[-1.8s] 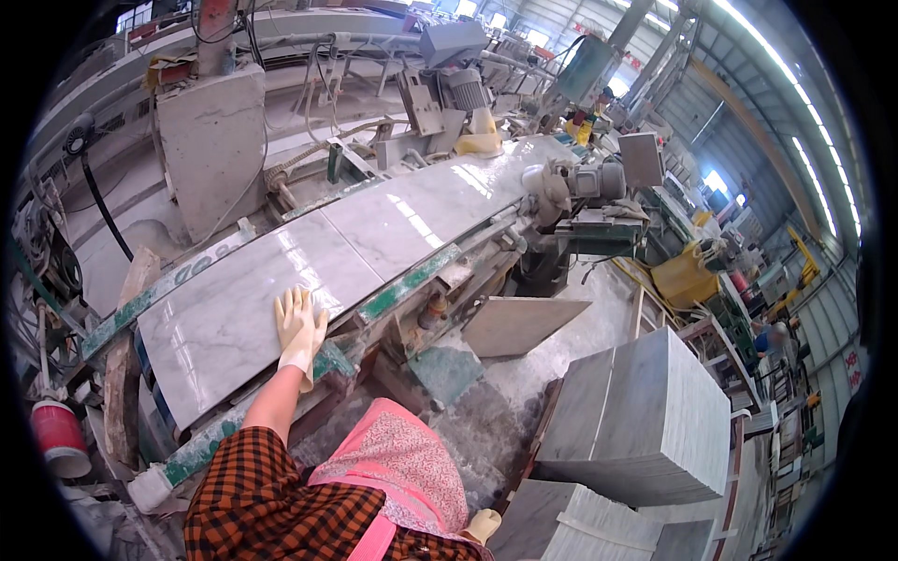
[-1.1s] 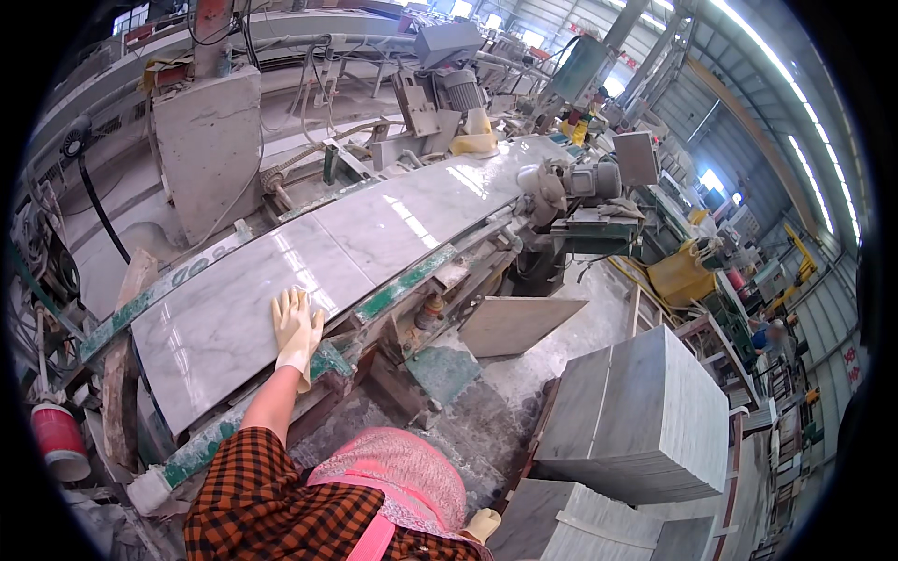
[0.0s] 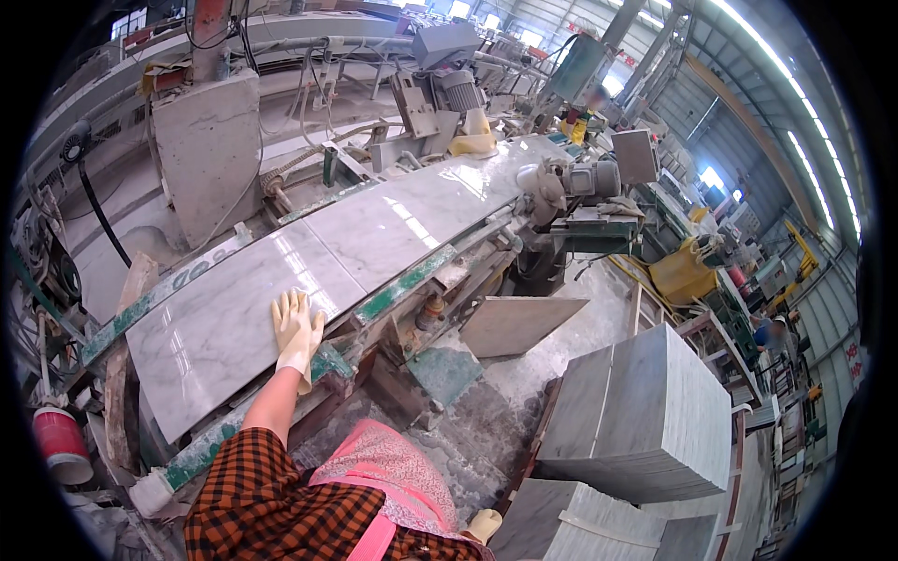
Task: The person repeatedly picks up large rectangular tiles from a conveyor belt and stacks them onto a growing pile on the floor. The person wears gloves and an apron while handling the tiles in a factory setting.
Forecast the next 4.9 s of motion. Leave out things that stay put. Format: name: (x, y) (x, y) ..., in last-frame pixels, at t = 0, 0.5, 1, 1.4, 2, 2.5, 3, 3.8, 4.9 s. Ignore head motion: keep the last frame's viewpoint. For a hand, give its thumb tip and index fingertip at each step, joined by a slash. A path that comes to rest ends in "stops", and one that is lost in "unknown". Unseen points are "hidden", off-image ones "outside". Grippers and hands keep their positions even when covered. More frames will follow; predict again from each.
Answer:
rectangular white marble tile: (234, 318) (234, 318) (234, 318) (234, 318) (214, 353) (210, 369) (200, 382) (130, 341) (78, 303)
right hand: (487, 512)/(484, 512) (488, 511)/(486, 512) (488, 511)/(487, 510) (483, 497)/(480, 498) (482, 481)/(479, 482) (489, 487)/(486, 490) (489, 483)/(487, 486) (400, 324)/(402, 317) (322, 312)/(325, 316)

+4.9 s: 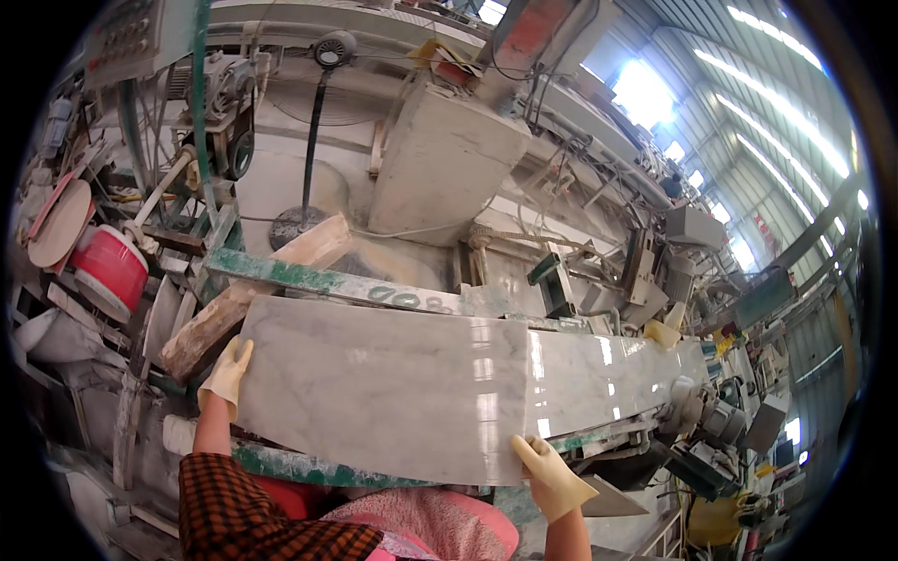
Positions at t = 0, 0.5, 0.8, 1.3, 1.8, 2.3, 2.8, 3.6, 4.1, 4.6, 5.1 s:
rectangular white marble tile: (379, 390) (381, 404) (453, 480) outside hidden hidden hidden hidden hidden hidden hidden
left hand: (247, 345)/(237, 337) (227, 303)/(232, 312) (365, 289)/(366, 291) outside outside outside outside unknown
right hand: (519, 445)/(511, 444) (503, 437)/(497, 426) outside/(525, 555) unknown

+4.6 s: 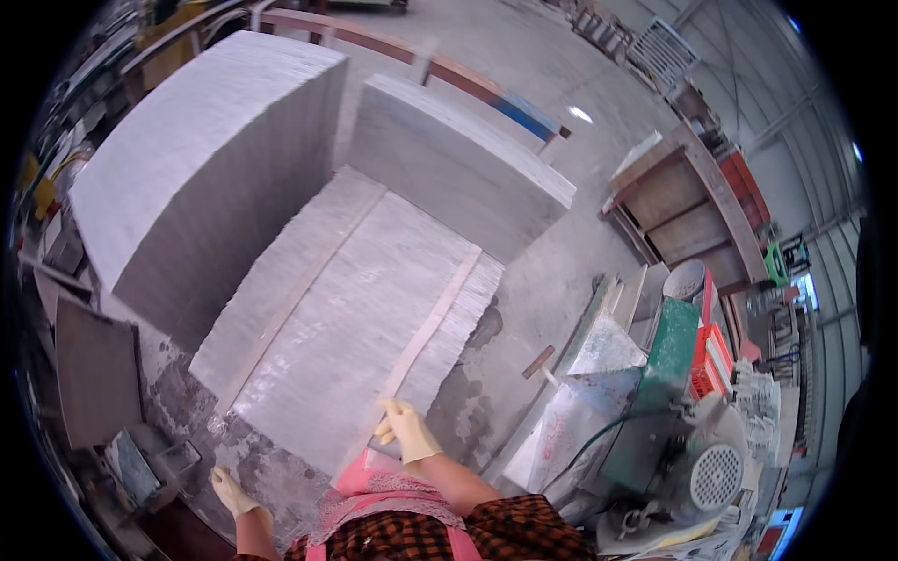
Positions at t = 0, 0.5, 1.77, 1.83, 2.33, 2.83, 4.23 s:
left hand: (218, 468)/(226, 468) (201, 479)/(208, 477) (169, 557)/(176, 551) outside/(173, 558) unknown
right hand: (392, 401)/(385, 407) (472, 464)/(457, 470) (427, 478)/(426, 475) (416, 471)/(417, 468) (336, 453)/(343, 447) (234, 508)/(248, 492) (304, 503)/(319, 503)

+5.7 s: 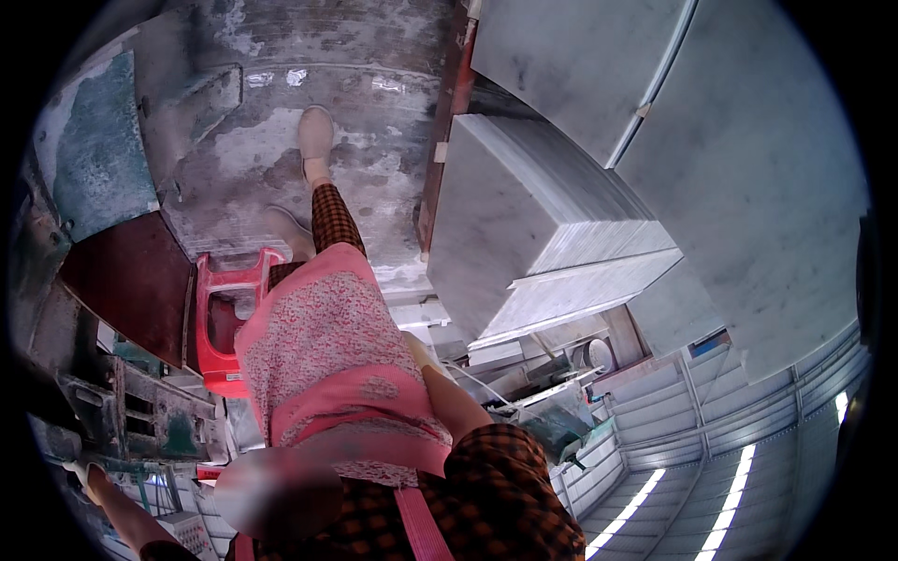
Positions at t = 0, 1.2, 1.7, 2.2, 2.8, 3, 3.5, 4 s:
left hand: (60, 454)/(76, 439) (59, 440)/(69, 420) (54, 429)/(60, 402) (57, 398)/(46, 405) (60, 400)/(41, 405) (73, 415)/(56, 421) (121, 432)/(112, 439) (132, 420)/(124, 427)
right hand: (384, 341)/(390, 340) (368, 323)/(377, 322) (349, 315)/(359, 315) (377, 307)/(385, 295) (333, 369)/(329, 344) (386, 356)/(387, 337) (420, 369)/(414, 348) (432, 304)/(434, 295)

